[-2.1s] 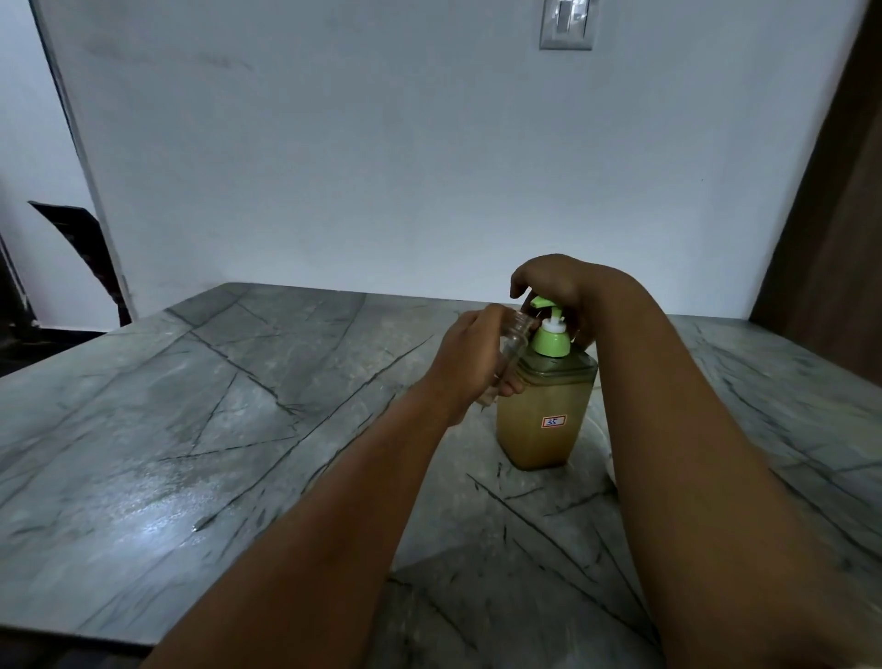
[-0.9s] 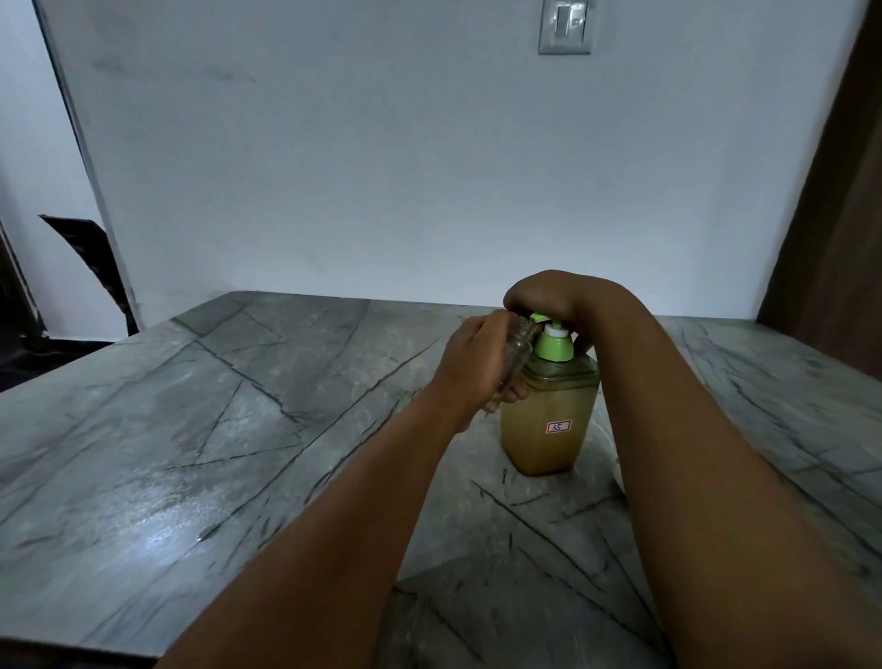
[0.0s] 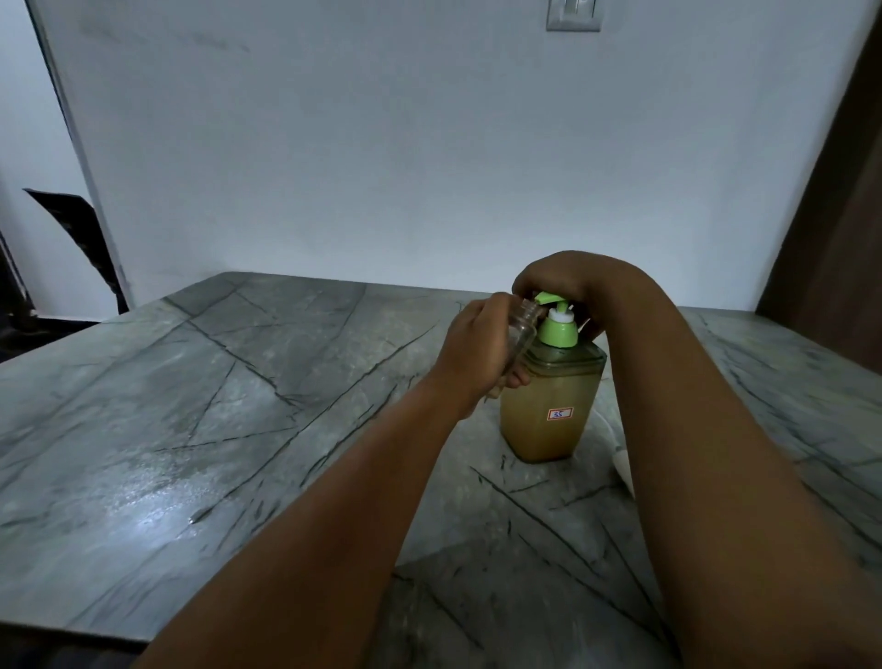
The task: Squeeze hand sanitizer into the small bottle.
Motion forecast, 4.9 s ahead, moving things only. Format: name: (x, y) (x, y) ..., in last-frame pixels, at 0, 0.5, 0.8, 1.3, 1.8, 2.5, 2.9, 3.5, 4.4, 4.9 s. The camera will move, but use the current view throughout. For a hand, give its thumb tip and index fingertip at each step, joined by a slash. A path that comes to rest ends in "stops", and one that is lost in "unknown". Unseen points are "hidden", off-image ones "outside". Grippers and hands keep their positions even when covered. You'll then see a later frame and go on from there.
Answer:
right hand: (522, 301)/(535, 314) (517, 289)/(534, 302) (516, 300)/(526, 306) (516, 298)/(530, 307) (526, 249)/(532, 295) (528, 298)/(541, 316) (514, 262)/(536, 308) (520, 299)/(536, 311) (510, 287)/(528, 308) (521, 303)/(527, 314)

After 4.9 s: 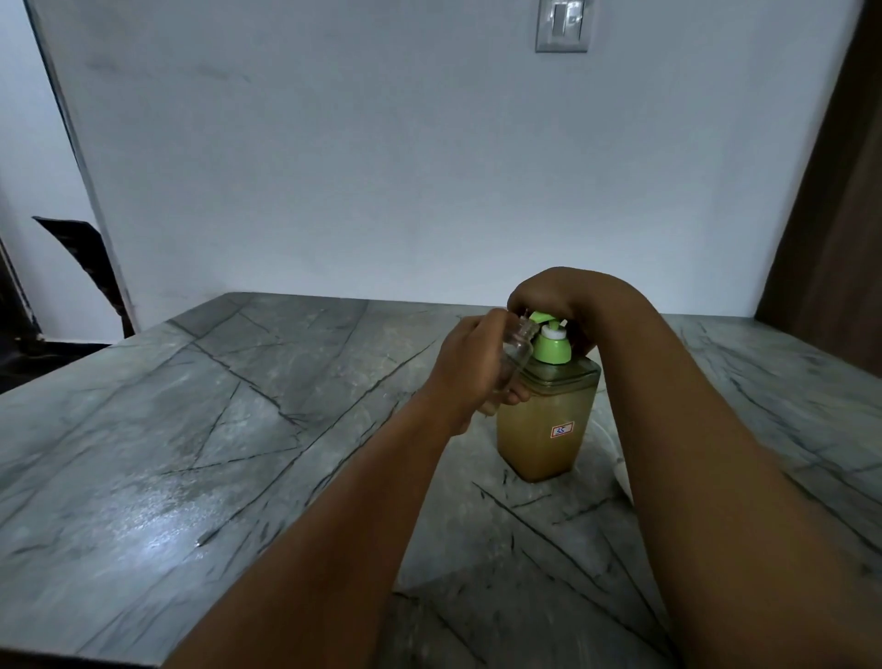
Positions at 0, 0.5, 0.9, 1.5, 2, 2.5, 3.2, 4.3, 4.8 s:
right hand: (517, 318)/(523, 329) (513, 287)/(521, 316) (517, 308)/(528, 323) (514, 297)/(527, 317) (508, 287)/(523, 312) (514, 314)/(526, 322) (511, 315)/(522, 327) (524, 307)/(526, 312) (517, 287)/(513, 309)

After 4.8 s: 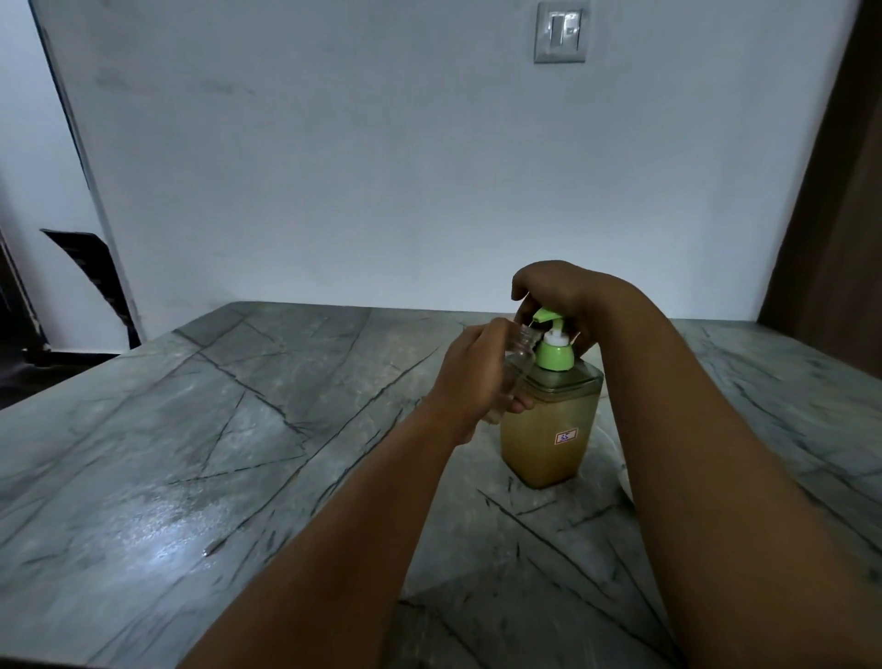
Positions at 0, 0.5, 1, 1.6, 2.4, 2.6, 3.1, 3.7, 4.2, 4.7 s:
right hand: (518, 295)/(515, 316) (524, 309)/(526, 317) (529, 318)/(529, 320) (508, 228)/(528, 262) (477, 261)/(506, 281) (473, 273)/(500, 293) (507, 292)/(519, 323) (522, 321)/(531, 332) stops

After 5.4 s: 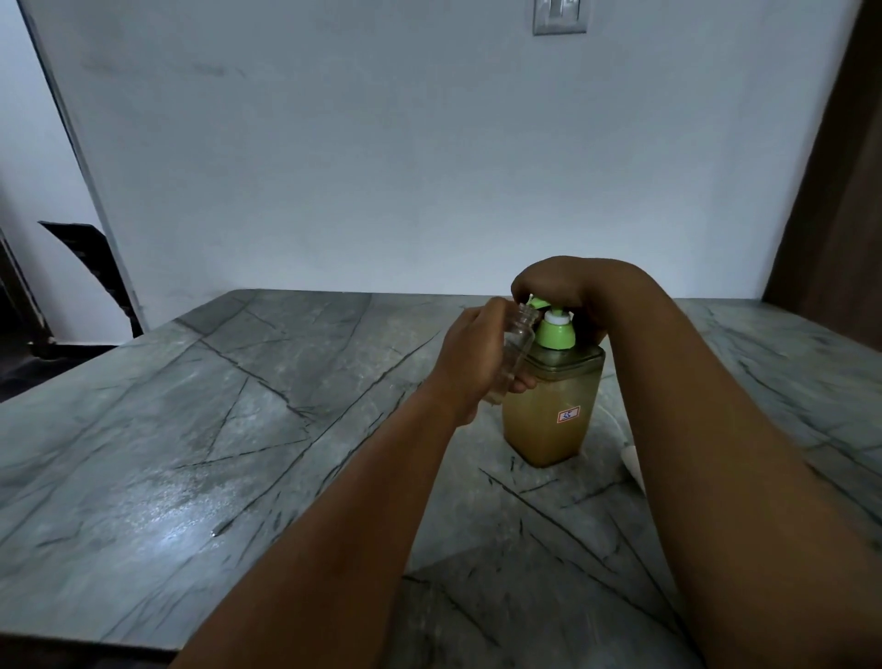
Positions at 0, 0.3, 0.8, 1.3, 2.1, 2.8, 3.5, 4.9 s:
right hand: (525, 301)/(535, 314) (520, 300)/(536, 314) (513, 284)/(533, 305) (516, 304)/(531, 319) (537, 302)/(545, 305) (526, 304)/(540, 307) (523, 303)/(535, 308) (527, 297)/(543, 307)

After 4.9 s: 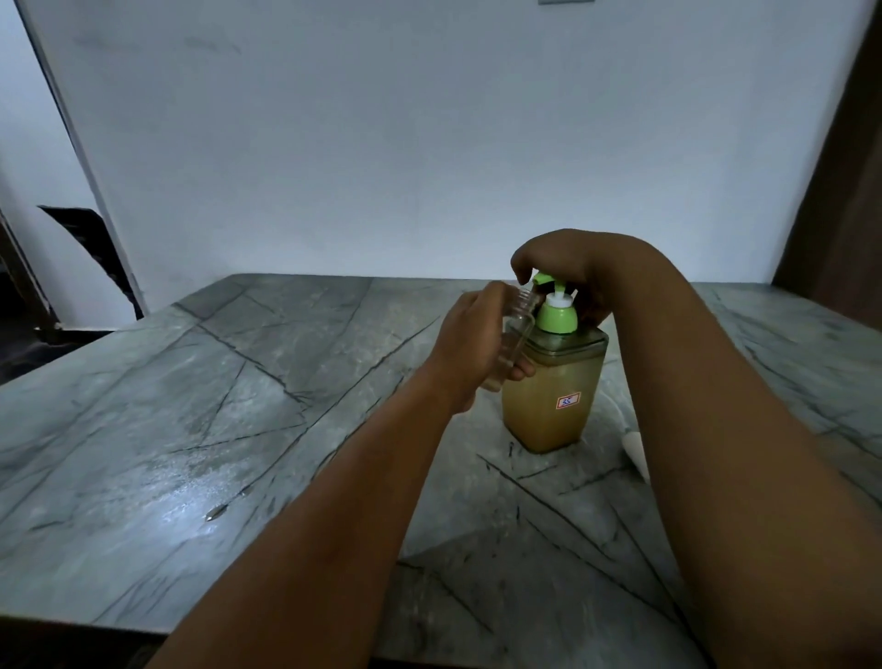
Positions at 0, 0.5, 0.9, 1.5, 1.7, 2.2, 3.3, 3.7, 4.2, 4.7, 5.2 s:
right hand: (526, 279)/(543, 289) (522, 261)/(536, 277) (526, 285)/(537, 289) (531, 281)/(542, 281) (527, 287)/(537, 296) (532, 258)/(540, 281) (529, 283)/(541, 302) (525, 279)/(540, 292) (516, 281)/(535, 298) (524, 285)/(538, 294) (513, 268)/(533, 288)

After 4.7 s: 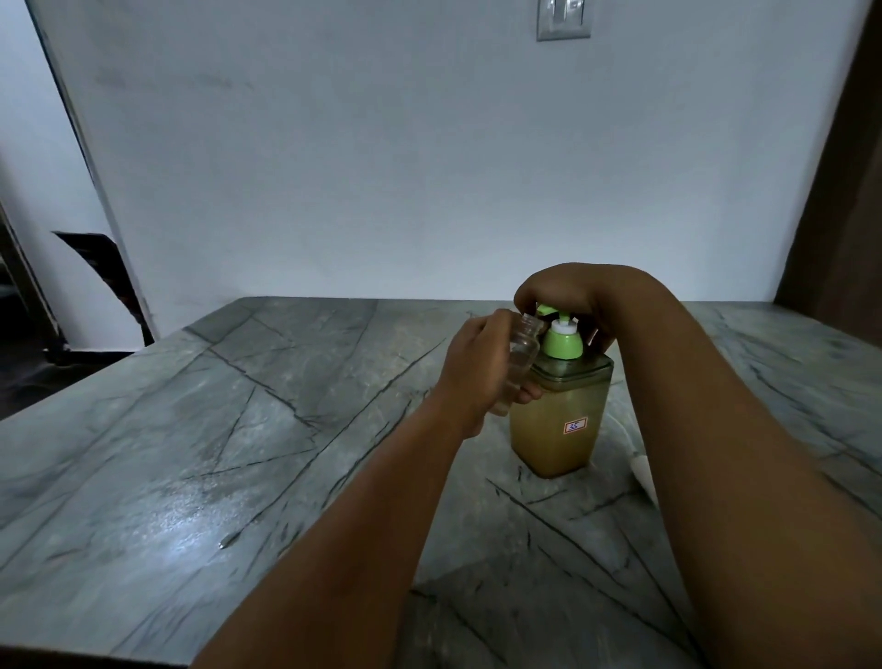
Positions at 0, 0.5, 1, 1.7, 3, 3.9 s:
right hand: (530, 312)/(545, 321) (519, 295)/(539, 315) (532, 311)/(543, 328) (525, 315)/(533, 330) (528, 314)/(538, 325) (535, 307)/(550, 325)

